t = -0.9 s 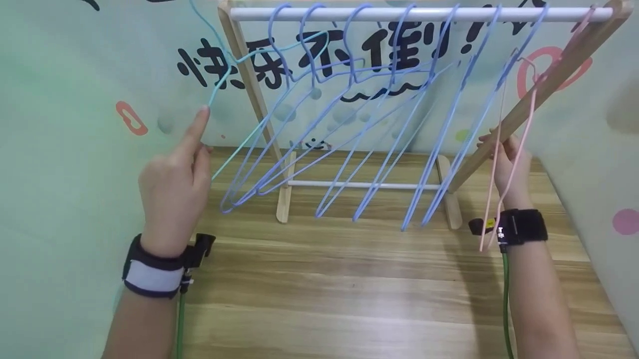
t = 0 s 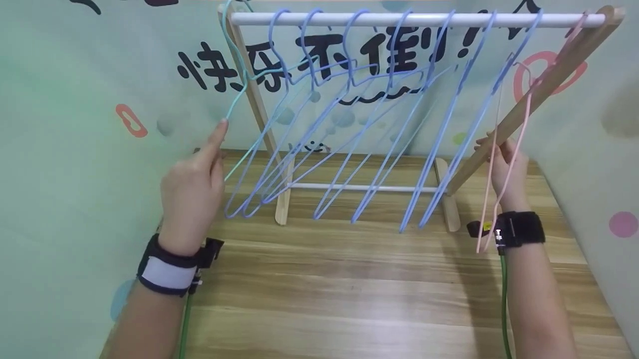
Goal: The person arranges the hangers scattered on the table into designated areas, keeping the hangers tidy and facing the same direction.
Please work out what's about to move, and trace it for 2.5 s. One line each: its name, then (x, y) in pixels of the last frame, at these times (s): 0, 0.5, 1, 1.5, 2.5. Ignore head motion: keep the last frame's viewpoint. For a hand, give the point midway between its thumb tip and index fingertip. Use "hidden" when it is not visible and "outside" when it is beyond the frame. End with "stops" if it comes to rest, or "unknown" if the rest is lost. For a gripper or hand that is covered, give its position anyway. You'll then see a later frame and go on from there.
left hand: (222, 130) (225, 135) (223, 137) (218, 150) (206, 203)

